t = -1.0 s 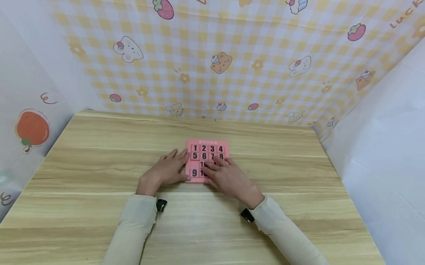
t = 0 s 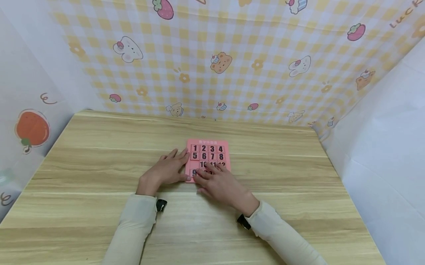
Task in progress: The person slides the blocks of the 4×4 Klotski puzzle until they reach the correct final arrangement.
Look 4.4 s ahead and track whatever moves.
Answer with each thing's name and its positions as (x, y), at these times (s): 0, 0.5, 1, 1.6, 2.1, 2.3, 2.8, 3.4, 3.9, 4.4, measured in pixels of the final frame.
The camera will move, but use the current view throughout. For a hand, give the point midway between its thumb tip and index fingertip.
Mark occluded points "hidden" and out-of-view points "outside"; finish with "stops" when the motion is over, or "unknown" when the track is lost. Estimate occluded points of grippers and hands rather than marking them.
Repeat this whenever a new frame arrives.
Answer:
pink number 9 tile: (195, 173) (195, 172) (194, 168) (195, 166) stops
right hand: (192, 185) (192, 183) (191, 180) (191, 178) (192, 176) (192, 174) (198, 175) (204, 181) stops

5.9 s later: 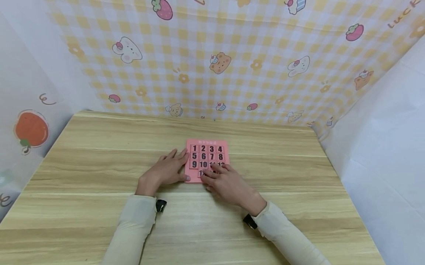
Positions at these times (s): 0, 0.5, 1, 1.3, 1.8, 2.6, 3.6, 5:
right hand: (200, 184) (203, 184) (202, 185) (202, 184) (202, 184) (203, 183) (201, 182) (194, 174)

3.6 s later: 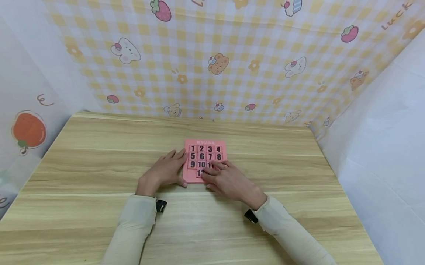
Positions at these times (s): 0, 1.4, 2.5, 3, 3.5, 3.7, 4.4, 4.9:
right hand: (200, 182) (193, 174) (202, 180) (202, 182) (199, 182) (197, 182) stops

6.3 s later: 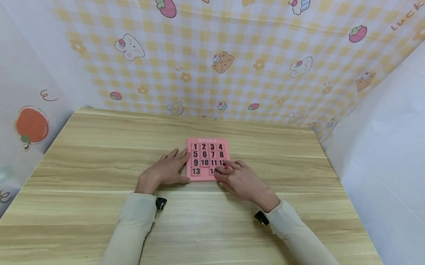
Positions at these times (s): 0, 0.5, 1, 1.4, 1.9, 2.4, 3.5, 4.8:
pink number 14 tile: (214, 172) (213, 171) (211, 171) (207, 171) stops
right hand: (214, 180) (214, 181) (213, 181) (209, 182) (206, 182) (207, 181) (223, 181) (219, 182)

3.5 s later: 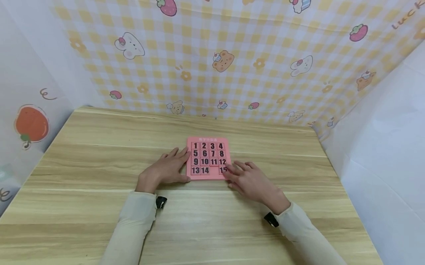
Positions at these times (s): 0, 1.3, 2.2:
pink number 15 tile: (224, 170) (220, 170) (215, 171)
right hand: (224, 180) (219, 181) (215, 181)

